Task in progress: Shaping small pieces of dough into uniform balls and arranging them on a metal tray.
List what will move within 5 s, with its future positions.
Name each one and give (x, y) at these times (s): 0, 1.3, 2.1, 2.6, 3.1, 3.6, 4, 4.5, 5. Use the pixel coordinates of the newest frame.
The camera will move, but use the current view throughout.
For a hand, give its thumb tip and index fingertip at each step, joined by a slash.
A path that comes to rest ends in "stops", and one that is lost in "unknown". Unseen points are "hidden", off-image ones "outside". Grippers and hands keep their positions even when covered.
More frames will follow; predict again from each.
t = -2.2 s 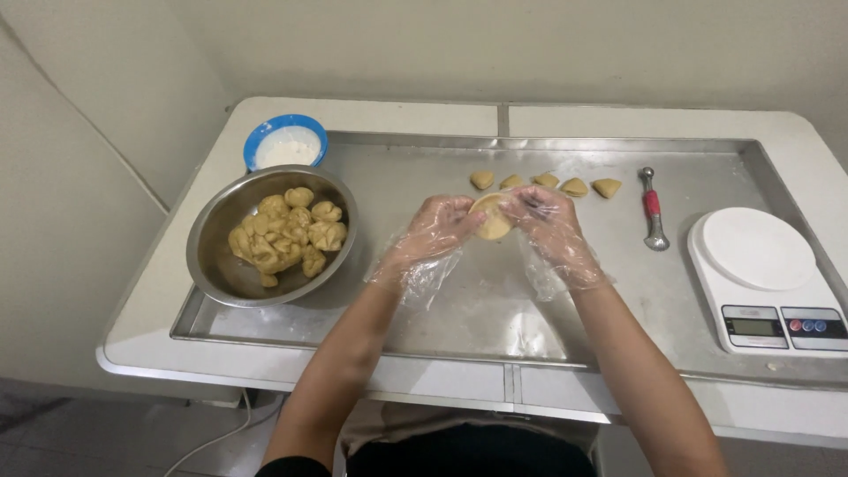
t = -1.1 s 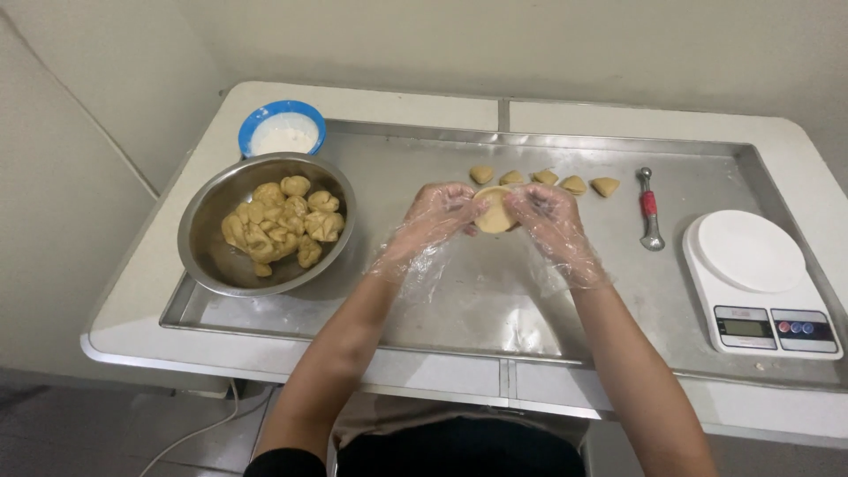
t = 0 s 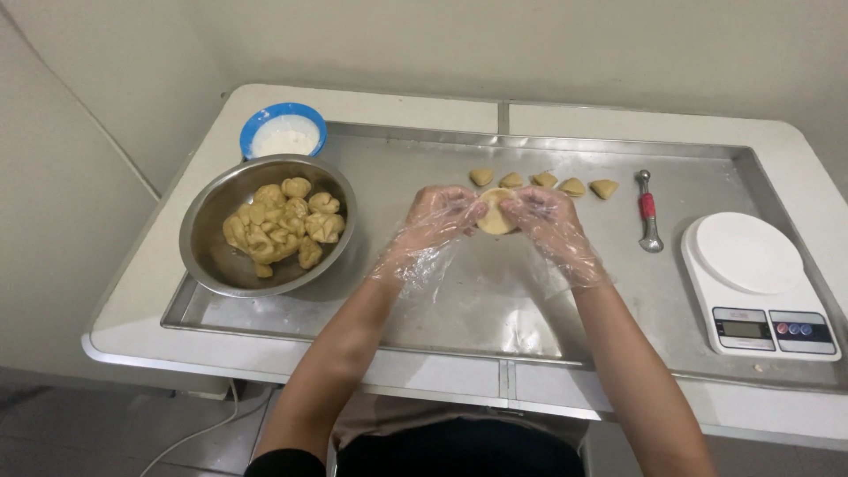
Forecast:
left hand: (486, 207)/(482, 203) (497, 219)/(484, 223) (500, 220)/(494, 217) (496, 222)/(490, 218) (489, 219)/(485, 220) (485, 207)/(491, 206) (491, 211)/(486, 214) (490, 205)/(488, 204) (489, 202)/(484, 187)
right hand: (507, 204)/(502, 202) (502, 207)/(498, 209) (505, 204)/(502, 200) (503, 208)/(501, 206) (506, 204)/(507, 203) (499, 211)/(496, 213) (491, 216)/(489, 221) (504, 203)/(499, 203) (498, 209)/(496, 206)

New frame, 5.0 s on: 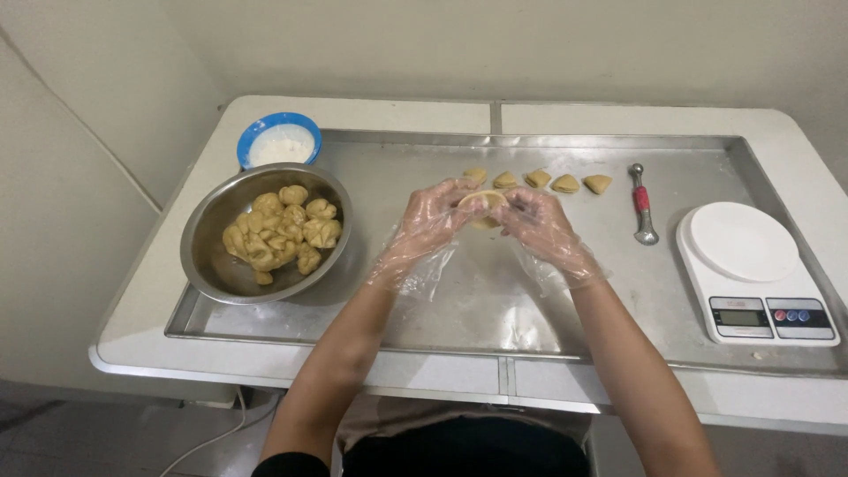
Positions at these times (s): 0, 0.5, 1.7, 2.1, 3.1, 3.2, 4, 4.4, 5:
left hand: (481, 202)/(476, 187) (472, 197)/(473, 207) (480, 209)/(478, 203) (485, 210)/(484, 203) (488, 221)/(486, 205) (488, 215)/(488, 204) (491, 218)/(487, 207) (492, 221)/(489, 215) (484, 208)/(480, 208)

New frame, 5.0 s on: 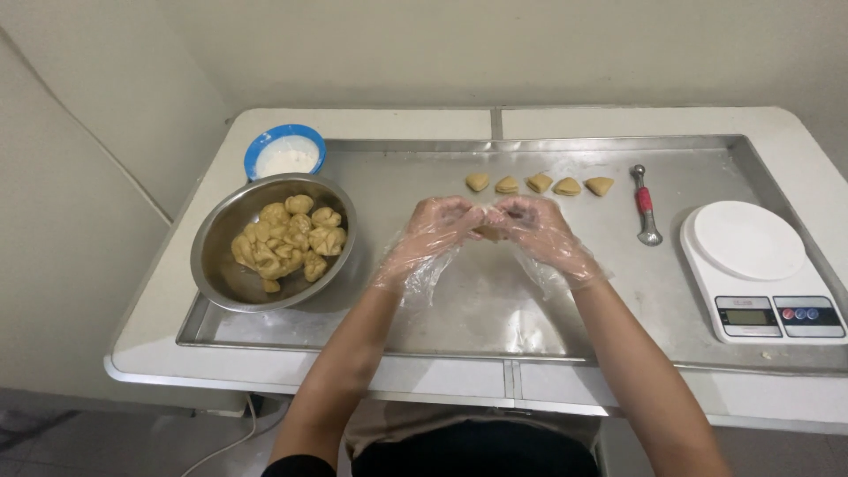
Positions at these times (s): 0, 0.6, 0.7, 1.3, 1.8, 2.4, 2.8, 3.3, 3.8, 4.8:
small piece of yellow dough: (488, 225) (486, 244) (485, 259) (479, 251) (474, 244) (467, 231) (477, 243) (487, 253) stops
left hand: (482, 213)/(479, 214) (481, 241)/(471, 242) (480, 252)/(472, 255) (482, 245)/(469, 243) (473, 217)/(474, 217) (457, 212)/(466, 215) (467, 239)/(462, 224) (486, 260)/(480, 255) (483, 260)/(477, 252) (470, 234)/(470, 233)
right hand: (490, 217)/(489, 218) (488, 233)/(491, 234) (491, 250)/(493, 247) (484, 244)/(489, 246) (483, 238)/(480, 233) (491, 247)/(470, 213) (488, 249)/(483, 235) (489, 263)/(488, 247) (511, 259)/(513, 237) (497, 245)/(504, 242)

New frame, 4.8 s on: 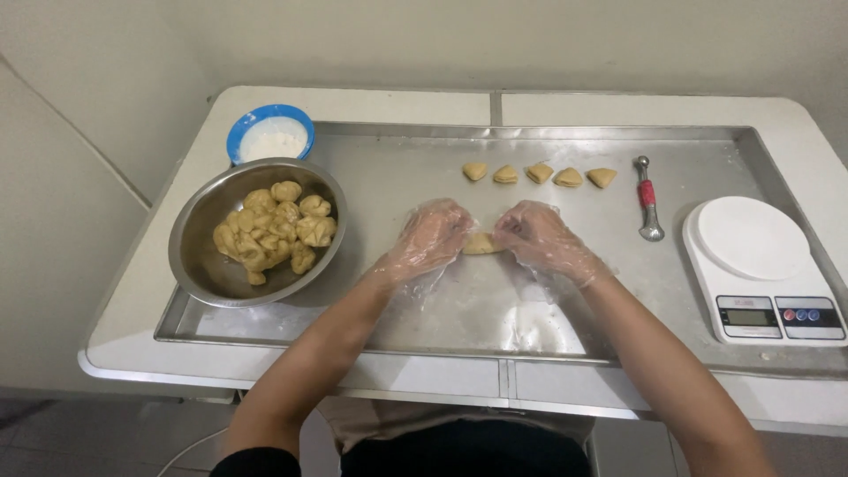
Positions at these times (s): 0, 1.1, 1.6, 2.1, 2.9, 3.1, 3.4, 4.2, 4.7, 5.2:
small piece of yellow dough: (481, 244) (497, 244) (494, 244) (488, 225) (481, 214) (482, 213) (482, 219) (485, 217) (488, 219) (491, 228)
left hand: (469, 225)/(468, 224) (486, 248)/(490, 243) (483, 245)/(486, 241) (484, 235)/(484, 231) (480, 226)/(489, 206) (484, 226)/(489, 212) (483, 219)/(482, 206) (484, 234)/(488, 212) (486, 232)/(483, 217) (485, 233)/(485, 230)
right hand: (496, 236)/(503, 234) (519, 208)/(524, 205) (518, 209)/(522, 206) (518, 210)/(523, 206) (492, 222)/(490, 219) stops

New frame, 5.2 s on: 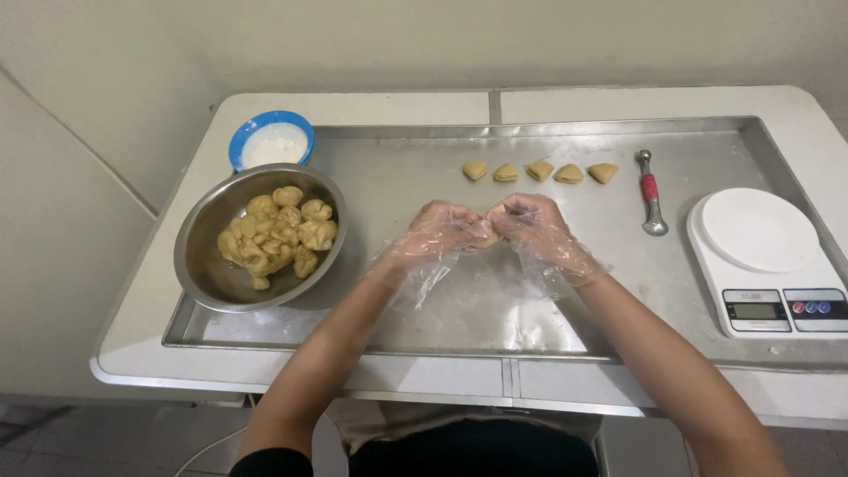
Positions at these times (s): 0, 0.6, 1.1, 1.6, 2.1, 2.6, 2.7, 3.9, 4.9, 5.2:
left hand: (485, 233)/(485, 230) (481, 219)/(485, 223) (479, 219)/(480, 216) (476, 218)/(476, 211) (468, 199)/(484, 220) (474, 207)/(481, 222) (475, 207)/(483, 221) (477, 219)/(477, 225) (470, 219)/(477, 217) (475, 236)/(475, 230)

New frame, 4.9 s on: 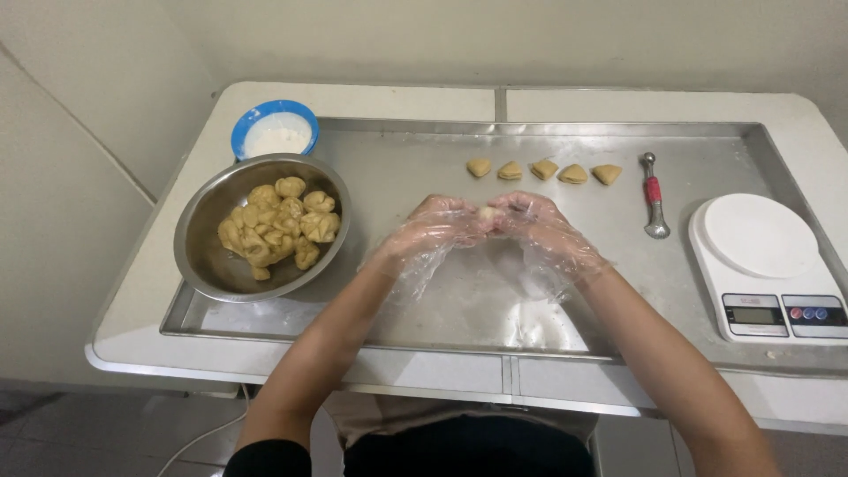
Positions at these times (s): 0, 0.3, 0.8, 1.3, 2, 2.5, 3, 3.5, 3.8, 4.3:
small piece of yellow dough: (486, 216) (485, 221) (486, 217) (488, 223) (487, 213) (484, 214) (479, 212) (448, 165) (451, 148) (446, 147)
left hand: (474, 214)/(482, 212) (479, 231)/(478, 225) (490, 231)/(484, 227) (484, 220)/(482, 211) (488, 228)/(486, 225) (489, 226)/(484, 225) (479, 223)/(478, 216) (455, 169)/(451, 175) (456, 151)/(456, 154) (446, 145)/(445, 149)
right hand: (493, 220)/(487, 209) (489, 222)/(483, 222) (492, 219)/(486, 220) (490, 219)/(489, 223) (492, 215)/(487, 220) (493, 216)/(488, 221) (493, 215)/(489, 218) (524, 215)/(532, 217) (517, 221)/(526, 222) (520, 228)/(523, 224)

